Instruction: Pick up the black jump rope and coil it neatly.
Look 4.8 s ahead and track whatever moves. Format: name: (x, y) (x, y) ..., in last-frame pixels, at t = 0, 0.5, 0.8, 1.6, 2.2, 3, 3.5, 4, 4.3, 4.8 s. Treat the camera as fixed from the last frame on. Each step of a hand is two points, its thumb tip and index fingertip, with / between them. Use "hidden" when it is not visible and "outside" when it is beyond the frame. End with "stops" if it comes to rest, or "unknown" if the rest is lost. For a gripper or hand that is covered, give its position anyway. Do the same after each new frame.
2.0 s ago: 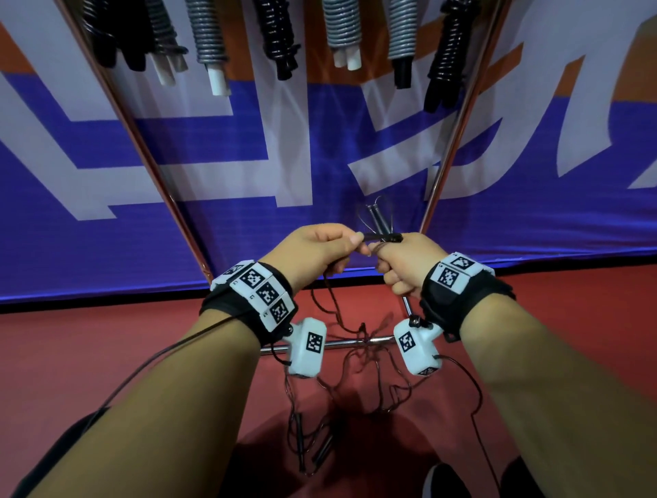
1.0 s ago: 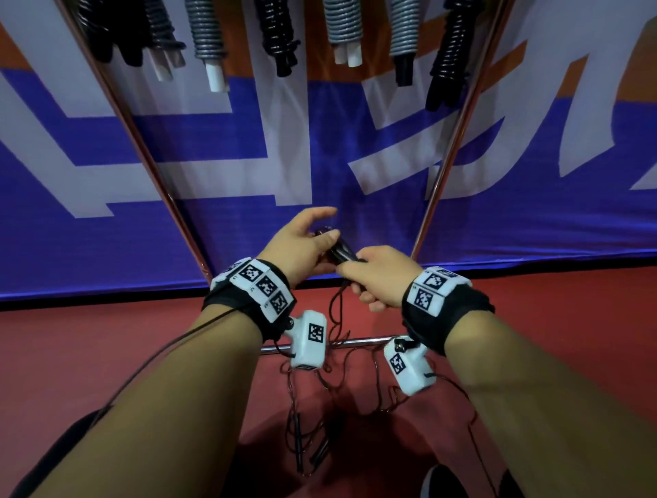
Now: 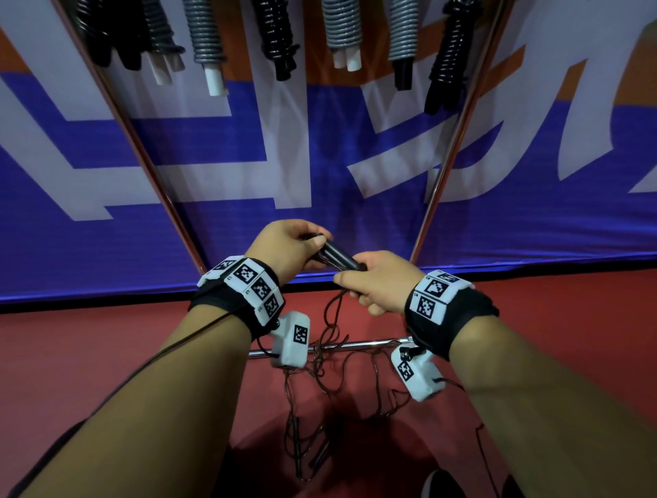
black jump rope: (343, 261) (363, 236) (368, 235) (342, 284) (344, 329) (367, 263) (375, 251) (370, 253) (357, 264) (341, 318)
left hand: (319, 237)/(328, 237) (351, 287)/(358, 275) (348, 269)/(355, 276) (311, 274)/(329, 268) (333, 301)/(348, 295) (335, 279)/(328, 286) (354, 237)/(360, 259) (350, 286)/(357, 290) (348, 281)/(346, 286) (327, 287)/(337, 280)
right hand: (338, 279)/(343, 282) (352, 247)/(356, 252) (358, 245)/(365, 250) (360, 314)/(336, 306) (361, 348)/(365, 351) (370, 276)/(372, 278) (369, 268)/(367, 275) (359, 238)/(365, 252) (349, 264)/(351, 273) (353, 338)/(347, 326)

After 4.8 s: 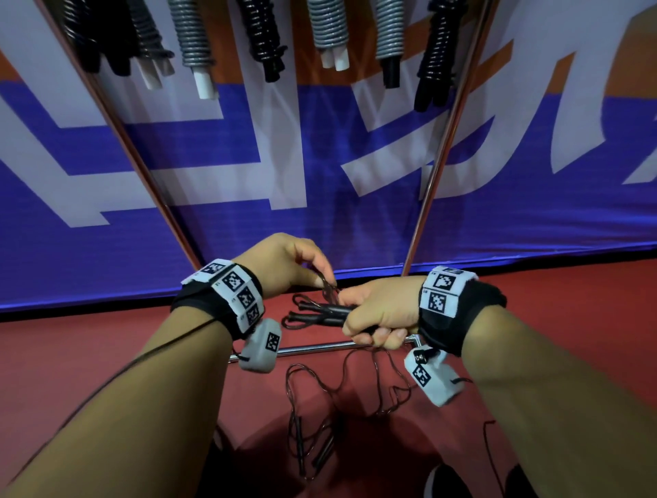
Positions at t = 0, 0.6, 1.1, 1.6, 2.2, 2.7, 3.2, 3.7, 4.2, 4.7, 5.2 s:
black jump rope: (337, 316) (363, 271) (367, 258) (361, 261) (370, 260) (360, 265) (357, 268) (351, 265) (341, 314) (351, 277) (339, 289)
left hand: (322, 286)/(332, 279) (336, 297)/(338, 284) (360, 260)/(351, 277) (349, 254)/(347, 264) (345, 274)/(352, 271) (337, 284)/(350, 284) (339, 311)/(350, 309) (331, 276)/(327, 274) (333, 280)/(344, 273) (342, 304)/(350, 258) (336, 307)/(326, 289)
right hand: (349, 335)/(343, 323) (364, 281)/(381, 266) (355, 268)/(377, 262) (359, 275)/(370, 267) (366, 270)/(369, 273) (349, 244)/(354, 261) (344, 258)/(352, 266) (344, 268)/(349, 275) (348, 329)/(349, 321) (353, 288)/(358, 289) (334, 310)/(343, 306)

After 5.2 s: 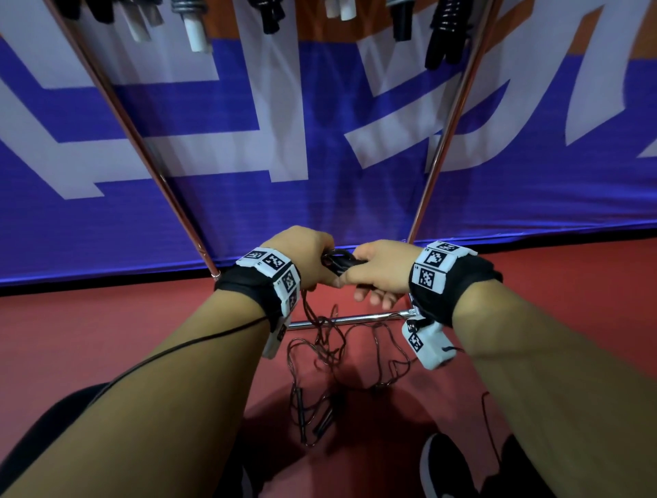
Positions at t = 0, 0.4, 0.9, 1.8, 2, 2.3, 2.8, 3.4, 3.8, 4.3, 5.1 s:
black jump rope: (342, 262) (352, 267) (343, 256) (360, 239) (353, 242) (360, 240) (369, 227) (444, 186) (414, 215) (443, 267) (419, 223)
left hand: (338, 280)/(328, 262) (344, 279)/(328, 260) (345, 276)/(330, 261) (351, 269)/(343, 266) (346, 263)/(331, 271) (347, 277)/(355, 265) (349, 278)/(342, 279) (331, 317)/(292, 333) (318, 225)/(306, 240) (208, 194)/(227, 214) (329, 305)/(304, 307)
right hand: (337, 283)/(346, 279) (344, 275)/(349, 285) (344, 269)/(349, 277) (359, 249)/(364, 256) (352, 250)/(356, 253) (350, 221)/(356, 243) (365, 204)/(367, 221) (446, 178)/(435, 195) (406, 211)/(414, 227) (448, 278)/(457, 283) (403, 211)/(407, 230)

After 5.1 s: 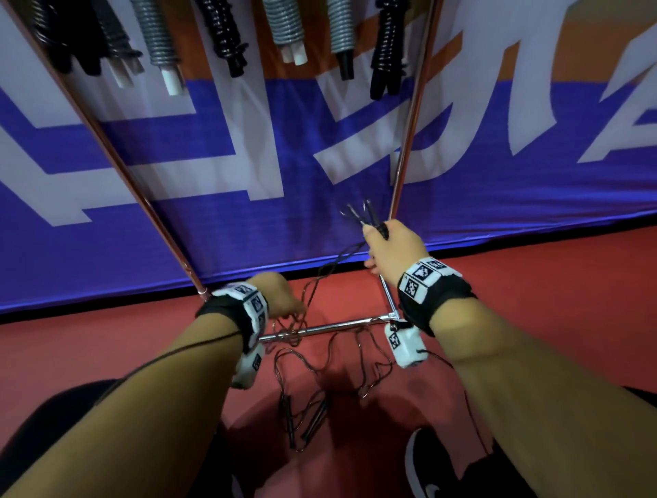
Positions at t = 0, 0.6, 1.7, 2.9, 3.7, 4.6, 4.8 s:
black jump rope: (379, 230) (367, 109) outside (431, 25) (351, 244) (400, 217) (379, 209)
left hand: (305, 309)/(283, 312) (342, 272)/(327, 280) (261, 352)/(243, 315) (353, 332)/(368, 327) (299, 215)/(307, 238) (245, 218)/(242, 251) (286, 271)/(274, 295)
right hand: (363, 220)/(368, 236) (371, 59)/(351, 82) outside outside/(421, 1) (340, 222)/(345, 244) (392, 214)/(392, 231) (370, 202)/(367, 219)

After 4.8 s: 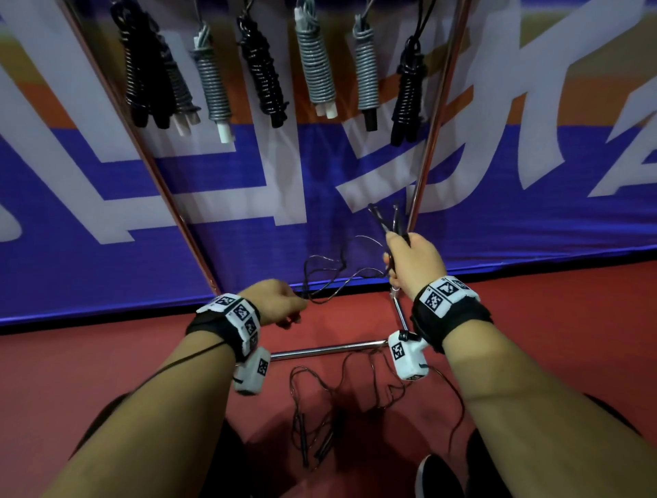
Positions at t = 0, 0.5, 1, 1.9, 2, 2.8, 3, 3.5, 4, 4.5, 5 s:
black jump rope: (396, 241) (383, 249) (401, 258) (417, 272) (406, 268) (426, 287) (408, 277) (359, 281) (354, 276) (354, 280) (365, 280)
left hand: (310, 295)/(298, 316) (280, 291)/(270, 304) (258, 242)/(280, 271) (275, 233)/(297, 268) (285, 236)/(305, 268) (301, 258)/(297, 258) (319, 272)/(324, 274) (335, 266)/(347, 269) (333, 254)/(340, 251) (330, 251)/(332, 250) (296, 268)/(287, 274)
right hand: (388, 235)/(386, 250) (376, 243)/(377, 257) (397, 261)/(408, 269) (414, 278)/(427, 283) (406, 275)/(419, 282) (426, 300)/(439, 299) (407, 282)/(416, 284) (357, 263)/(353, 280) (356, 264)/(349, 280) (358, 274)/(352, 287) (359, 278)/(367, 296)

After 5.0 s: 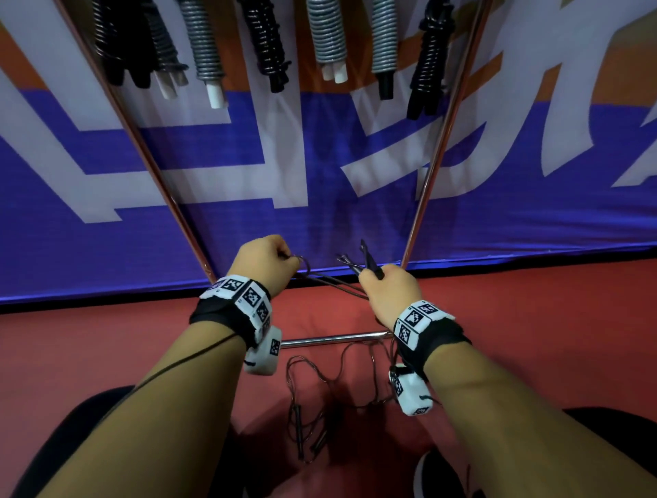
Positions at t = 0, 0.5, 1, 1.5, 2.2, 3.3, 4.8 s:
black jump rope: (372, 270) (385, 269) (393, 266) (381, 273) (371, 290) (373, 281) (358, 272)
left hand: (296, 255)/(286, 261) (324, 270)/(315, 269) (316, 272)/(300, 271) (298, 232)/(286, 217) (323, 251)/(318, 259) (284, 240)/(270, 243) (320, 261)/(332, 264)
right hand: (364, 268)/(373, 288) (381, 268)/(386, 285) (389, 266)/(396, 279) (374, 275)/(388, 285) (367, 293)/(379, 311) (369, 284)/(380, 302) (343, 277)/(348, 279)

